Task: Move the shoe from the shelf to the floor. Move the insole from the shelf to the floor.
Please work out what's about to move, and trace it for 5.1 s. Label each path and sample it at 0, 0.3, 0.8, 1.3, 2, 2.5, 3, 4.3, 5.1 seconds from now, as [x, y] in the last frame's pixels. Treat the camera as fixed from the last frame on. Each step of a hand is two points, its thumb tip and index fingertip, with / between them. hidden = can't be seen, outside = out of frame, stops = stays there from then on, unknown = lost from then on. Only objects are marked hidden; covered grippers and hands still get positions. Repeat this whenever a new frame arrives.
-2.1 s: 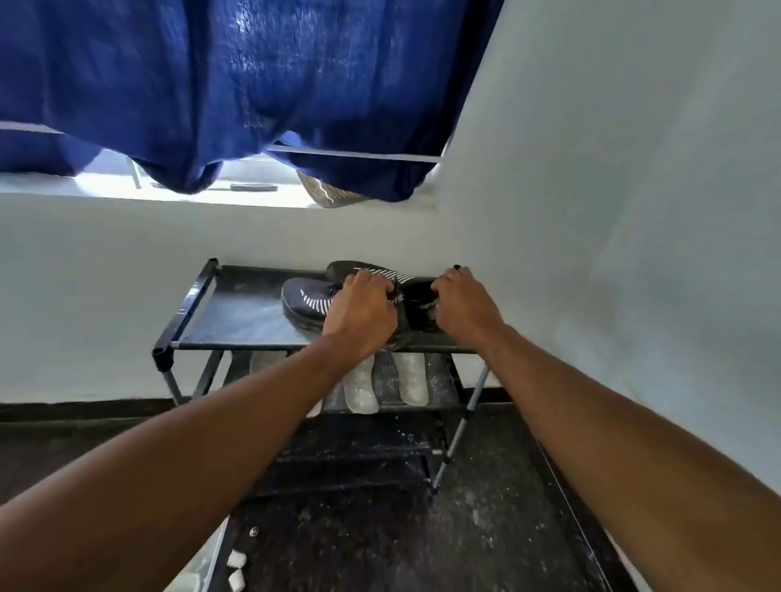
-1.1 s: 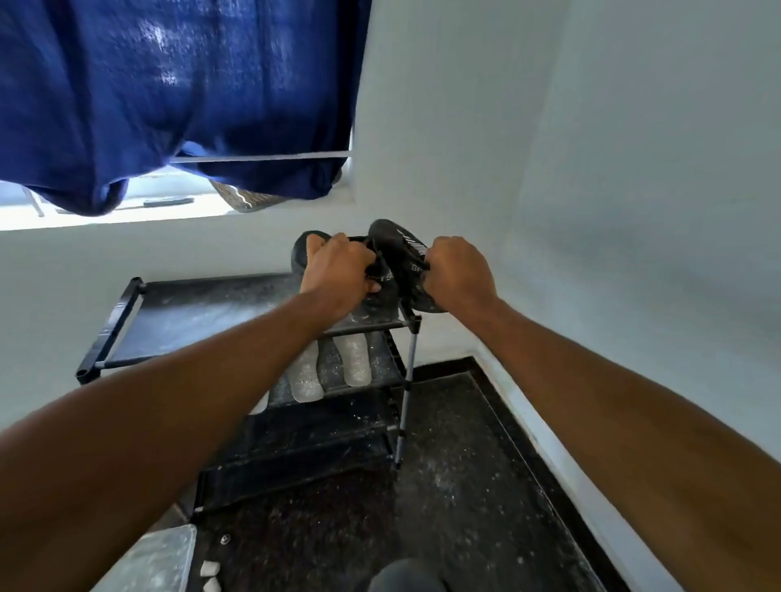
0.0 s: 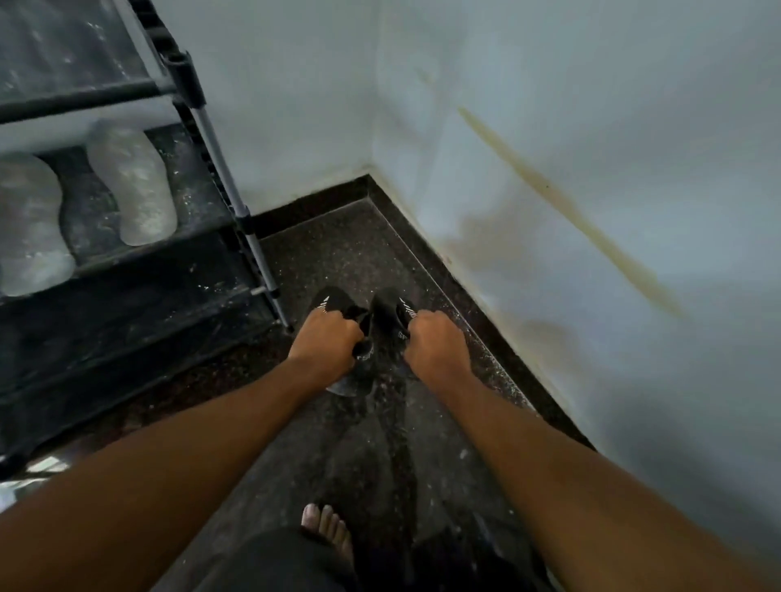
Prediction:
black sneaker with white stripes: [344, 332] [353, 348] [348, 363] stops
black sneaker with white stripes: [397, 323] [388, 339] [336, 396] stops
gray insole: [29, 223] [29, 223] [29, 223] [29, 223] [29, 223] [15, 235] [32, 241] [36, 256] [62, 254]
gray insole: [134, 183] [134, 183] [134, 183] [134, 183] [134, 183] [134, 183] [134, 183] [105, 216] [150, 231]
left hand: [353, 344]/[357, 338] [354, 375]/[353, 369] [352, 367]/[355, 354] [182, 321]/[200, 313] outside/[16, 305] [17, 293]/[31, 310] [8, 279]/[28, 296] [9, 308]/[14, 314] [11, 284]/[18, 301]
right hand: [414, 341]/[418, 331] [398, 369]/[402, 363] [371, 361]/[375, 353] [258, 287]/[264, 287] [178, 214]/[200, 220] unknown

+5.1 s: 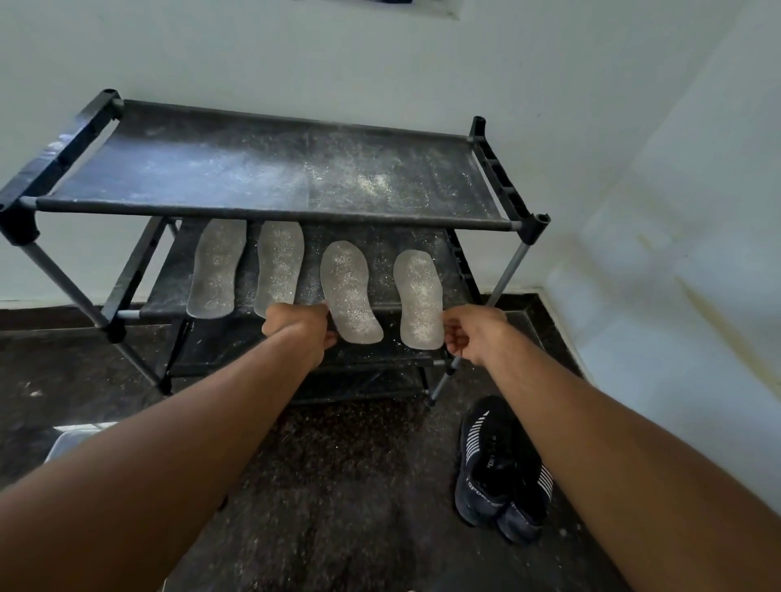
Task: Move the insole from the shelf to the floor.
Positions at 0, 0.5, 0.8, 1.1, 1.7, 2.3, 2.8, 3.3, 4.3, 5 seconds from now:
gray insole: [349, 292] [353, 288] [350, 300] [352, 300] [364, 359] [357, 457] [355, 472] [363, 470] stops
gray insole: [420, 299] [422, 299] [426, 314] [425, 309] [435, 357] [420, 458] [405, 470] [408, 470] [409, 477] [409, 477]
left hand: [328, 304]/[320, 315] [342, 316]/[336, 311] [337, 319]/[331, 322] [347, 321]/[341, 322] [347, 384]/[346, 380] [344, 483]/[341, 479] [347, 496]/[344, 495] [345, 490]/[341, 507] [182, 331]/[189, 337] unknown
right hand: [439, 321]/[439, 324] [429, 314]/[445, 318] [441, 327]/[448, 326] [440, 325]/[449, 324] [453, 374]/[454, 370] [440, 469]/[440, 466] [422, 481]/[420, 480] [429, 475]/[430, 474] [299, 321]/[300, 326] [284, 319]/[286, 320]

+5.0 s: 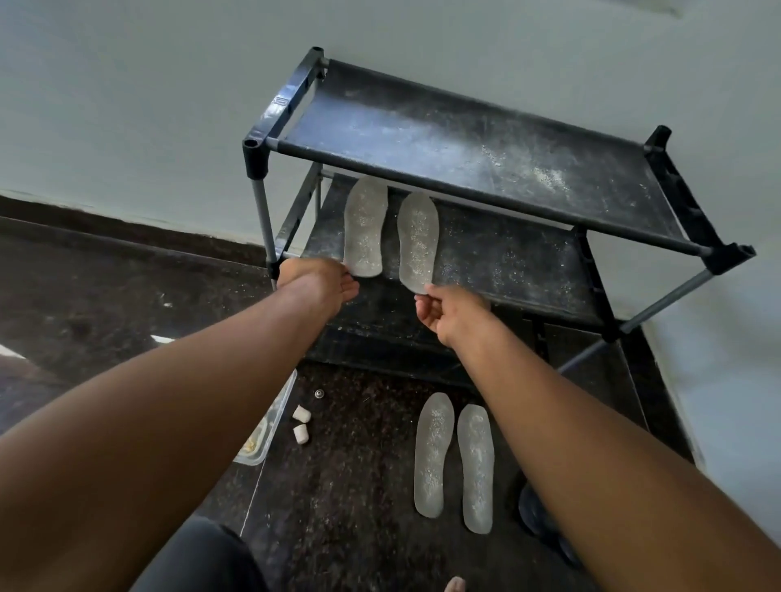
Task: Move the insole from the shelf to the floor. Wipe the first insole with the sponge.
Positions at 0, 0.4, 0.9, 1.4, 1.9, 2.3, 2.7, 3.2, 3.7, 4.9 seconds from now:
gray insole: hidden hidden [352, 257] [353, 341] [344, 420] [345, 433] [343, 430] [341, 424] stops
gray insole: [417, 242] [416, 250] [416, 272] [420, 345] [402, 420] [397, 437] [391, 438] [390, 450] stops
right hand: [420, 292]/[419, 294] [423, 288]/[420, 294] [431, 322]/[432, 320] [436, 416]/[435, 410] [418, 480]/[417, 477] [410, 485]/[408, 481] [399, 486]/[397, 484] [400, 490]/[393, 489] [302, 434]/[290, 433] [267, 422]/[264, 426]

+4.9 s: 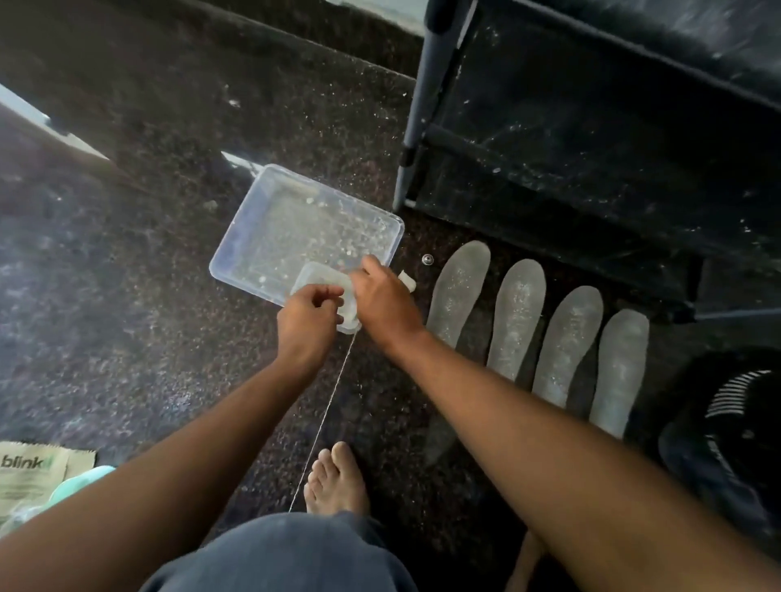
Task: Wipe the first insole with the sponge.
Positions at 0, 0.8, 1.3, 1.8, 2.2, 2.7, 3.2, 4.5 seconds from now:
gray insole: [454, 299] [455, 311] [490, 321] [687, 316] outside outside outside outside
small yellowish sponge: hidden [470, 327] [511, 333] [725, 331] outside outside outside outside
left hand: [333, 305]/[347, 296] [448, 306]/[448, 313] [468, 308]/[475, 313] [713, 230]/[691, 283] outside outside outside outside
right hand: [368, 290]/[363, 294] [464, 310]/[473, 314] [503, 316]/[510, 321] [722, 321]/[717, 318] outside unknown

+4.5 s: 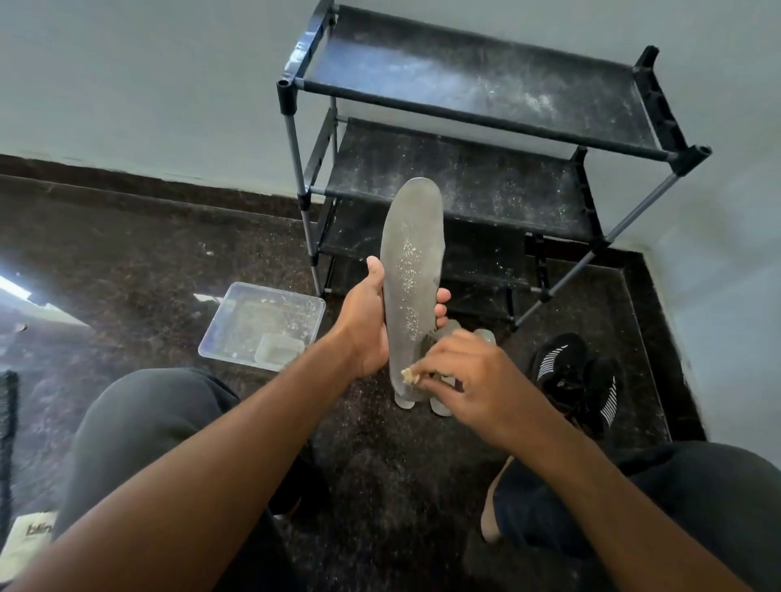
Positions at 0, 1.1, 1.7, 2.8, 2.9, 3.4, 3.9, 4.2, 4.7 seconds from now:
small yellowish sponge: [410, 376] [420, 338] [407, 348] [399, 358] [404, 402] [408, 353] [409, 390] [399, 378] [418, 326]
right hand: [419, 375]/[413, 368] [423, 347]/[418, 336] [413, 352]/[409, 349] [408, 358]/[400, 358] [410, 392]/[401, 396] [413, 357]/[407, 356] [413, 387]/[402, 384] [401, 381]/[398, 381] [423, 327]/[422, 324]

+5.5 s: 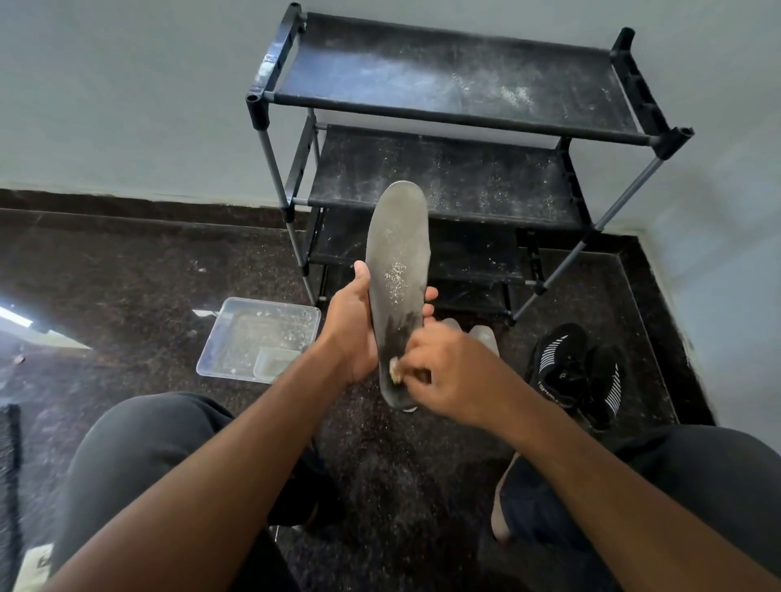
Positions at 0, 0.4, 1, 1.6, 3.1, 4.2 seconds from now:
gray insole: [398, 293] [395, 292] [408, 313] [408, 311] [411, 316] [393, 289]
small yellowish sponge: [397, 369] [391, 391] [421, 309] [421, 313] [402, 313] [399, 309]
left hand: [358, 263]/[419, 287] [357, 264]/[417, 284] [369, 267]/[420, 288] [367, 268]/[418, 287] [378, 270]/[428, 288] [351, 255]/[412, 273]
right hand: [401, 375]/[398, 380] [401, 390]/[394, 387] [427, 320]/[421, 313] [430, 311]/[431, 308] [413, 309]/[407, 305] [404, 308]/[402, 304]

